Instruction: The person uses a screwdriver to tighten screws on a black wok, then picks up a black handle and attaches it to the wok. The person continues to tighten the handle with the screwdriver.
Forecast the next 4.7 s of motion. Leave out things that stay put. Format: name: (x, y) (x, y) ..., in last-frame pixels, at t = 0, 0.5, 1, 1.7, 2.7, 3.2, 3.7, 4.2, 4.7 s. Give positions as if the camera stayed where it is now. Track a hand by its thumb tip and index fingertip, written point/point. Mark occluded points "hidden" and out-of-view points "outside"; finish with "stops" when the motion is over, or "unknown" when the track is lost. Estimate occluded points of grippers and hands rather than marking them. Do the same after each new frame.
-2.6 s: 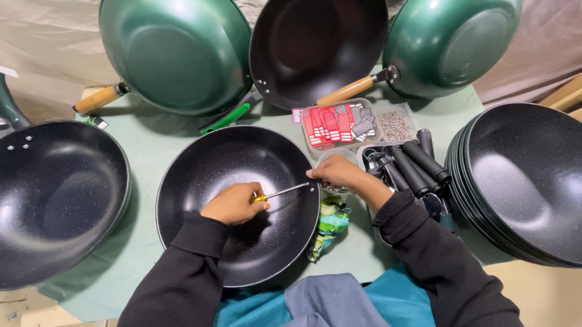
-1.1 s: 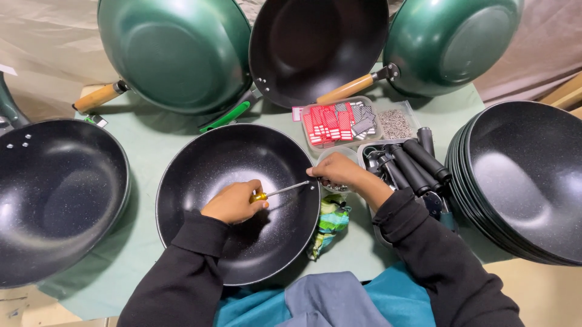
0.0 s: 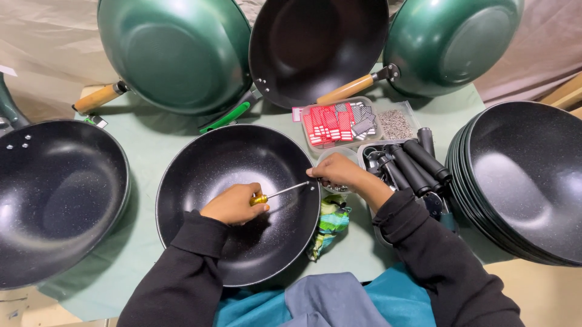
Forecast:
right hand: (311, 172)/(319, 180) (310, 172)/(317, 180) (310, 172)/(317, 180) (310, 172)/(318, 180) (311, 172)/(318, 179) (312, 171)/(320, 178) (312, 172)/(319, 179) (312, 172)/(317, 176) (337, 166)/(336, 168)

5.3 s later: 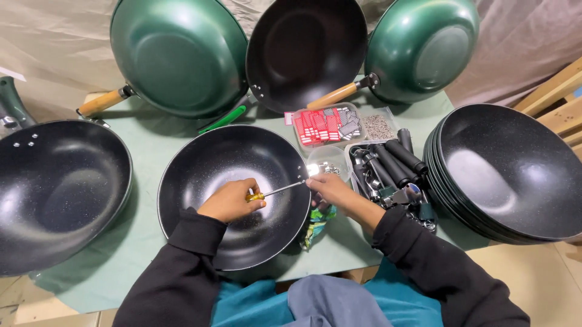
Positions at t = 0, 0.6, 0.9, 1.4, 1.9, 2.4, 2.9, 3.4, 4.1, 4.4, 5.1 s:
left hand: (263, 204)/(256, 197) (265, 202)/(259, 195) (265, 203)/(259, 196) (263, 201)/(254, 198) (260, 196)/(253, 194) (259, 199)/(252, 194) (261, 201)/(255, 196) (264, 198)/(257, 196) (262, 194)/(255, 204) (263, 191)/(255, 204) (261, 201)/(256, 196)

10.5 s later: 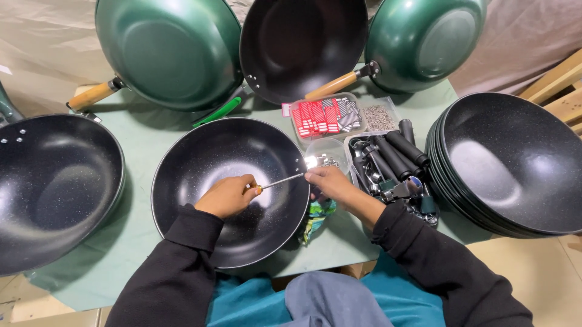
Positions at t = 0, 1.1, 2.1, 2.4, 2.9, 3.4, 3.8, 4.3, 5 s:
yellow-handled screwdriver: (266, 186) (266, 185) (266, 185) (267, 185) (267, 185) (267, 186) (268, 187) (263, 186) (354, 182)
left hand: (257, 190)/(253, 191) (259, 190)/(253, 188) (259, 195)/(254, 187) (257, 193)/(253, 189) (256, 192)/(252, 191) (258, 192)/(255, 190) (259, 190)/(256, 196) (255, 198)/(248, 190) (358, 176)/(357, 183)
right hand: (307, 177)/(304, 178) (306, 176)/(304, 178) (307, 176)/(303, 178) (307, 177)/(303, 179) (306, 177)/(304, 178) (306, 176)/(303, 178) (306, 176)/(304, 177) (310, 177)/(307, 174) (375, 159)/(364, 157)

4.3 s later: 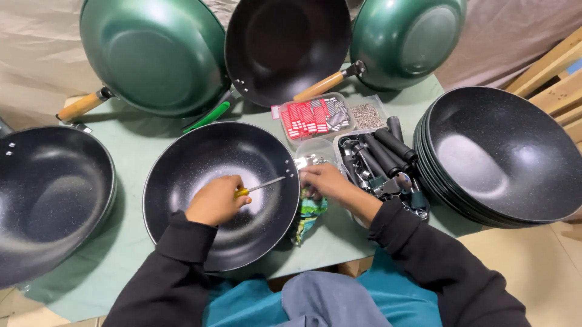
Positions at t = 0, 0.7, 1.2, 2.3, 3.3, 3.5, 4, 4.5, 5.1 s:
yellow-handled screwdriver: (253, 188) (343, 180) (351, 175) (356, 170) stops
shiny metal handle collar: hidden hidden (365, 176) hidden (310, 161) (309, 164) (310, 176) (310, 176) (305, 176)
left hand: (247, 200)/(239, 192) (347, 174)/(347, 181) (356, 185)/(350, 180) (350, 190)/(347, 175) (304, 170)/(295, 151) (301, 177)/(295, 157) (302, 184)/(299, 173) (312, 184)/(311, 172) (309, 186)/(307, 174)
right hand: (302, 177)/(298, 174) (362, 157)/(352, 155) (356, 174)/(351, 168) (365, 169)/(359, 163) (311, 156)/(310, 147) (306, 163)/(304, 154) (309, 181)/(309, 169) (338, 162)/(334, 154) (378, 159)/(378, 154)

